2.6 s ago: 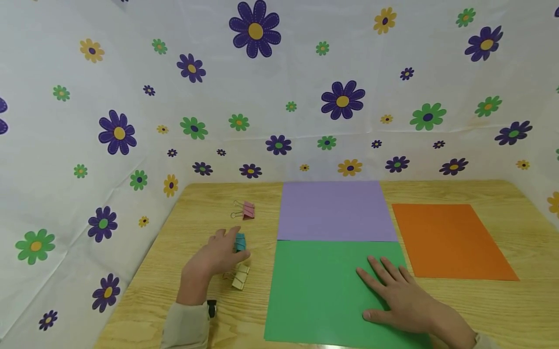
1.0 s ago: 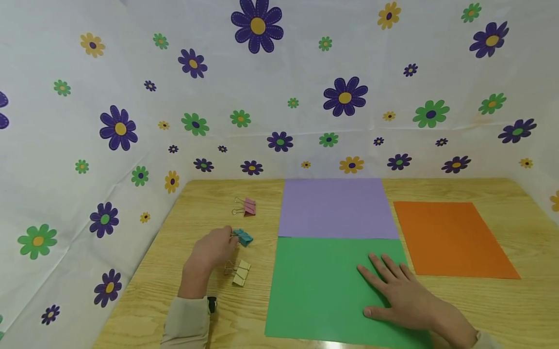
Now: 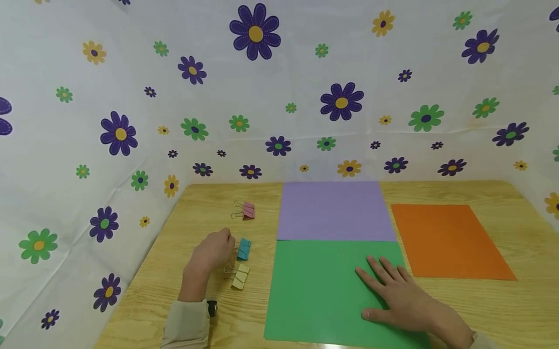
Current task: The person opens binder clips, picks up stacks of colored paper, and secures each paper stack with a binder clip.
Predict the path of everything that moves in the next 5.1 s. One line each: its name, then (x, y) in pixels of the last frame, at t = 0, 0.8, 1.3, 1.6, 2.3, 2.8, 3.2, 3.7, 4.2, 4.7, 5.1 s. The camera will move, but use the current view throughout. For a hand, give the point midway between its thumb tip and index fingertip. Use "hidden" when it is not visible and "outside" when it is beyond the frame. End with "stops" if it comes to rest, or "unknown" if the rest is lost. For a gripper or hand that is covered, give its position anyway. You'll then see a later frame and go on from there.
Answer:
blue binder clip: (244, 249) (244, 239) (253, 239) (254, 240) (255, 248) (257, 252) (257, 245) (258, 261) (259, 254) (264, 248) (268, 255)
left hand: (226, 233) (225, 229) (233, 227) (236, 229) (234, 240) (246, 235) (241, 232) (244, 248) (245, 243) (248, 244) (251, 252)

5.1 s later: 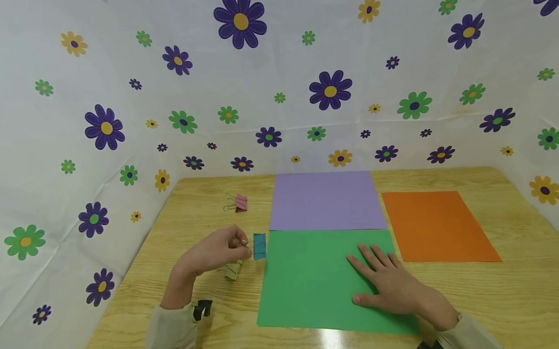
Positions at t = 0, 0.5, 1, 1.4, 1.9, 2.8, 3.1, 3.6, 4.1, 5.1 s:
blue binder clip: (259, 246) (259, 239) (257, 246) (259, 264) stops
left hand: (243, 244) (244, 241) (241, 247) (241, 260) (241, 259) (242, 261) (242, 262) (243, 261) (246, 262) (242, 260)

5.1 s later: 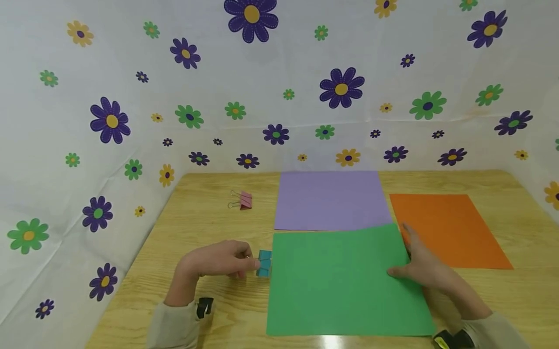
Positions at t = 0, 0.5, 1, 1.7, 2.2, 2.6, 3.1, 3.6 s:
blue binder clip: (265, 264) (266, 265) (258, 247) (261, 218) (267, 207) (278, 197) (286, 194) (283, 198)
green paper stack: (344, 279) (345, 276) (350, 264) (366, 227) (368, 208) (371, 204) (379, 202) (368, 210)
left hand: (247, 259) (250, 260) (244, 245) (245, 216) (251, 208) (261, 199) (269, 197) (266, 200)
right hand: (379, 241) (374, 250) (377, 234) (400, 204) (403, 192) (409, 191) (417, 189) (405, 192)

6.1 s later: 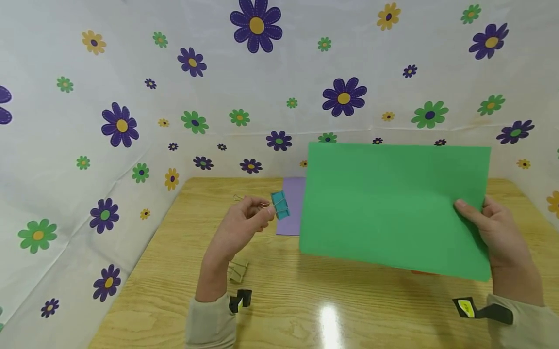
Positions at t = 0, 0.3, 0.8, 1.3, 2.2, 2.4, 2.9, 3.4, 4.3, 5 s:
blue binder clip: (280, 205) (278, 203) (278, 205) (282, 205) (286, 213) (285, 211) (287, 213) (293, 217) stops
green paper stack: (395, 207) (392, 210) (390, 210) (389, 211) (387, 214) (387, 214) (387, 215) (385, 216) (383, 214) (380, 217)
left hand: (264, 204) (264, 203) (263, 205) (265, 205) (268, 211) (267, 212) (268, 212) (274, 214) (274, 219) (270, 217)
right hand: (435, 196) (432, 196) (431, 200) (428, 200) (427, 202) (427, 201) (426, 202) (425, 202) (422, 202) (418, 203)

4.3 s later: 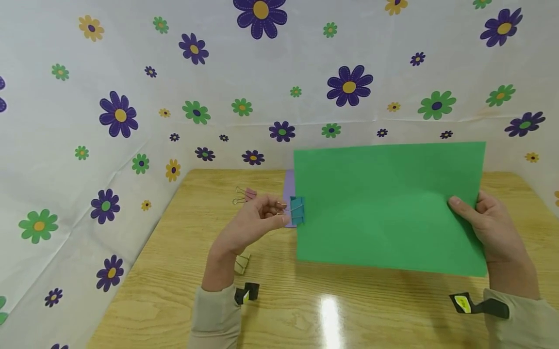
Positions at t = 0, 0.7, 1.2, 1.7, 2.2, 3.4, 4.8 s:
green paper stack: (389, 207) (386, 209) (386, 211) (386, 209) (387, 206) (386, 206) (376, 208)
right hand: (429, 194) (424, 195) (426, 196) (427, 195) (427, 194) (426, 194) (417, 196)

